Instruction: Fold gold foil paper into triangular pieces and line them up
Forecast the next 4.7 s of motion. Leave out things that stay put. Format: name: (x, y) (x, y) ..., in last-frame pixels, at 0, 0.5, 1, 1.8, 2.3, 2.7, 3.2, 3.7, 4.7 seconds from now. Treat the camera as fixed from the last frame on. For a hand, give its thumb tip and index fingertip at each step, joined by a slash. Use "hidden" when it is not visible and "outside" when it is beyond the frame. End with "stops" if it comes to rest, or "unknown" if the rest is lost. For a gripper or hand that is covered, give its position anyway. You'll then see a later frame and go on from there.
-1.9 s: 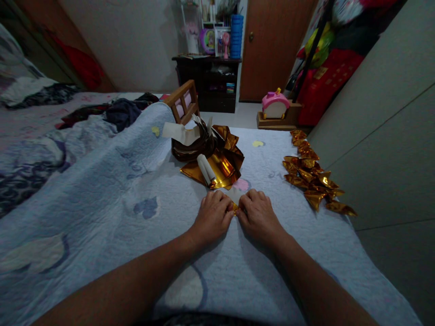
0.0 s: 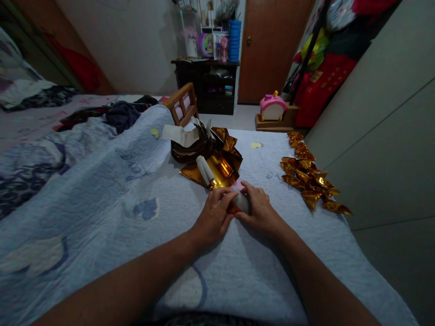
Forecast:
small folded gold foil paper with white backing: (237, 203) (239, 195) (241, 196) (233, 208) (235, 212) stops
left hand: (230, 214)/(238, 194) (237, 209)/(232, 184) (238, 205)/(236, 205) (226, 202)/(228, 196) (230, 207)/(235, 200) (228, 203)/(232, 199) (229, 205)/(232, 206) (231, 204)/(234, 207) (233, 204)/(235, 204)
right hand: (239, 212)/(238, 183) (237, 205)/(236, 189) (233, 208)/(234, 197) (245, 200)/(242, 196) (242, 200)/(239, 187) (240, 202)/(235, 200) (243, 203)/(241, 203) (242, 202)/(238, 199) (242, 202)/(238, 205)

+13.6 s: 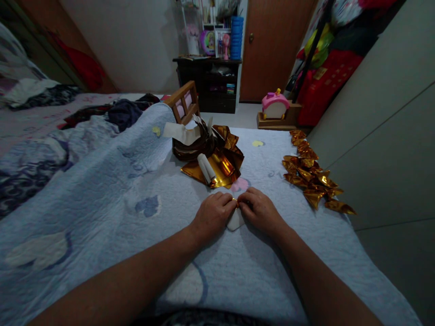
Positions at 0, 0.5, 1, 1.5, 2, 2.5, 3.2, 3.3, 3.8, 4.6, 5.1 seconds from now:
right hand: (242, 203)/(237, 205) (241, 203)/(238, 206) (241, 203)/(237, 206) (244, 205)/(238, 210) (247, 205)/(241, 212) (242, 202)/(243, 204) (241, 204)/(243, 208) (240, 204)/(240, 208) (241, 205)/(237, 212) (240, 206)/(246, 217) (241, 204)/(241, 211)

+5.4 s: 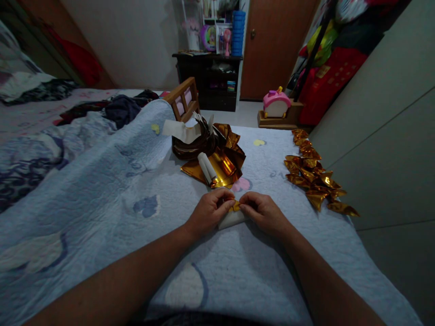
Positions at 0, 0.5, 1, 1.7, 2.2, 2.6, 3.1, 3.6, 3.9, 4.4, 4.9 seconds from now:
small folded gold foil paper with white backing: (234, 213) (236, 207) (237, 207) (238, 207) (239, 208) (240, 208) (239, 208) (241, 208) (242, 207) (240, 205) (241, 203)
left hand: (234, 202)/(236, 201) (233, 201)/(236, 190) (233, 203)/(241, 196) (232, 203)/(241, 198) (235, 205)/(242, 204) (236, 207)/(244, 204) (237, 209)/(243, 206) (237, 208)/(244, 205) (241, 210)/(246, 205) (235, 214)/(245, 206) (231, 209)/(244, 203)
right hand: (242, 207)/(240, 209) (244, 202)/(243, 204) (245, 201)/(243, 203) (246, 201)/(244, 203) (246, 202)/(245, 204) (246, 202)/(244, 204) (245, 203)/(243, 206) (256, 216)/(242, 208) (254, 213)/(242, 208) (247, 210)/(243, 208) (250, 205)/(240, 205)

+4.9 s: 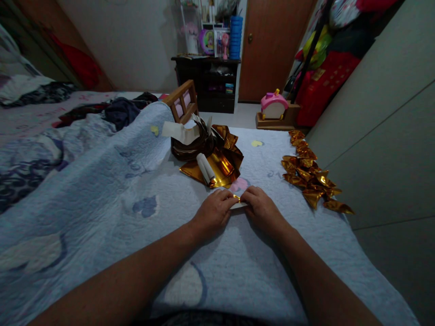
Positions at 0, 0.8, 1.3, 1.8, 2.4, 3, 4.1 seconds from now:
right hand: (248, 204)/(238, 205) (246, 201)/(238, 204) (241, 208)/(234, 204) (236, 209)/(230, 208) (231, 212)/(231, 215) (236, 210)/(235, 217) (234, 207)/(233, 209)

